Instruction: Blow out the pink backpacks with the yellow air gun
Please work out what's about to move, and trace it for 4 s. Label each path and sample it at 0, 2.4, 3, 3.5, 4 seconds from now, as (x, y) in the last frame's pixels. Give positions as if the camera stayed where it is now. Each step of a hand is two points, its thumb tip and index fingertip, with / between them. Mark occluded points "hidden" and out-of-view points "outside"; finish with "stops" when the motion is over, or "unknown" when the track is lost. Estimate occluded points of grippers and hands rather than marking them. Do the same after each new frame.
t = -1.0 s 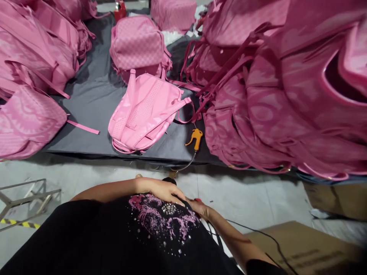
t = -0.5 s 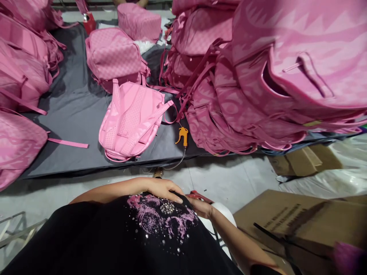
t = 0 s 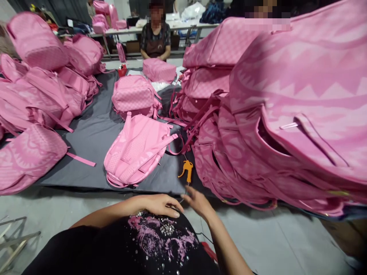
yellow air gun: (187, 169) (169, 129) (179, 161) (173, 180) (148, 195)
left hand: (179, 221)/(182, 217) (138, 166)/(137, 152) (139, 163)/(143, 162) (129, 157)/(129, 152) (122, 150)/(123, 153)
right hand: (181, 193)/(181, 185) (162, 137)/(171, 138) (181, 159)/(189, 160) (168, 183)/(177, 184) (146, 198)/(152, 200)

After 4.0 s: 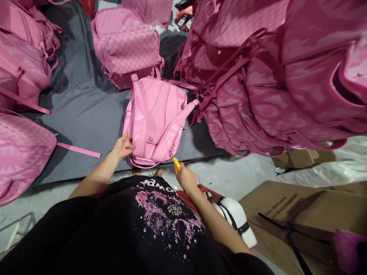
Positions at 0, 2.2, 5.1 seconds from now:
yellow air gun: (177, 164) (193, 177) hidden
pink backpack: (156, 121) (162, 127) (139, 118)
left hand: (129, 131)/(133, 134) (152, 160)/(155, 158) (138, 119)/(131, 126)
right hand: (175, 167)/(179, 167) (188, 183)/(187, 172) unknown

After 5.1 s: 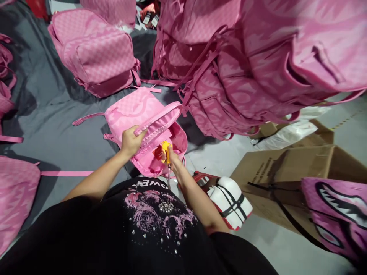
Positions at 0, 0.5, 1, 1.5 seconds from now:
yellow air gun: hidden (166, 154) (167, 160) (185, 150)
left hand: (145, 130)/(138, 138) (147, 126)/(138, 133) (155, 127)/(147, 130) (144, 116)/(135, 122)

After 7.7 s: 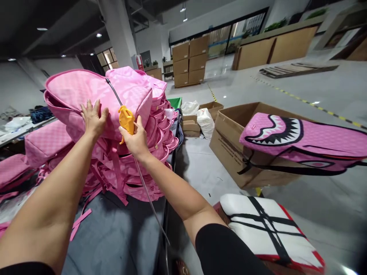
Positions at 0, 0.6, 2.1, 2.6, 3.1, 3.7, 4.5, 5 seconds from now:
yellow air gun: (126, 121) (125, 206) outside outside outside outside outside outside
pink backpack: (97, 103) (105, 114) hidden hidden hidden hidden hidden hidden
left hand: (108, 112)/(99, 101) (98, 177)/(89, 165) unknown
right hand: (119, 129)/(121, 123) (116, 222)/(120, 217) outside outside outside outside outside unknown

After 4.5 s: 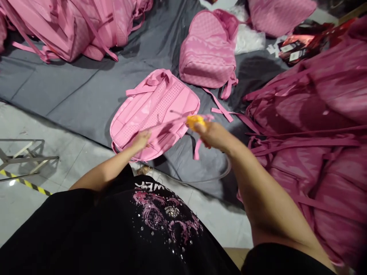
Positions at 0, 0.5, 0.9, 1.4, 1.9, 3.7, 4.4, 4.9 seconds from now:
yellow air gun: (196, 122) (171, 155) (156, 175) (147, 158) (158, 165) (143, 183) (142, 175) (148, 185)
pink backpack: (155, 115) (151, 117) (148, 113) (149, 115) (147, 115) (159, 111) (161, 121) (168, 128)
left hand: (151, 135)/(153, 134) (154, 146)/(155, 133) (119, 116)/(122, 119) (128, 117)/(129, 123) (127, 116)/(129, 123) (140, 152)/(139, 151) (137, 153)/(144, 145) (150, 143)/(159, 135)

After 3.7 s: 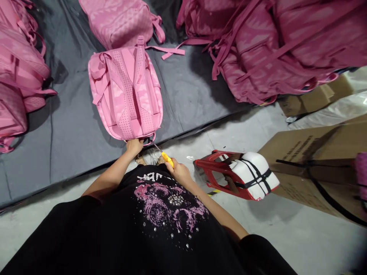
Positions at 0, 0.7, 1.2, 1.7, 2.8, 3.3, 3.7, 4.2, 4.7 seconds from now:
yellow air gun: (167, 159) (161, 154) (171, 155) (169, 160) hidden (153, 139) (163, 141) (177, 145) hidden
pink backpack: (126, 93) (127, 95) (133, 89) (122, 109) hidden (130, 116) (132, 110) (132, 111) (138, 109)
left hand: (145, 139)/(144, 141) (142, 142)/(142, 131) (142, 122)/(143, 110) (147, 158)/(145, 147) unknown

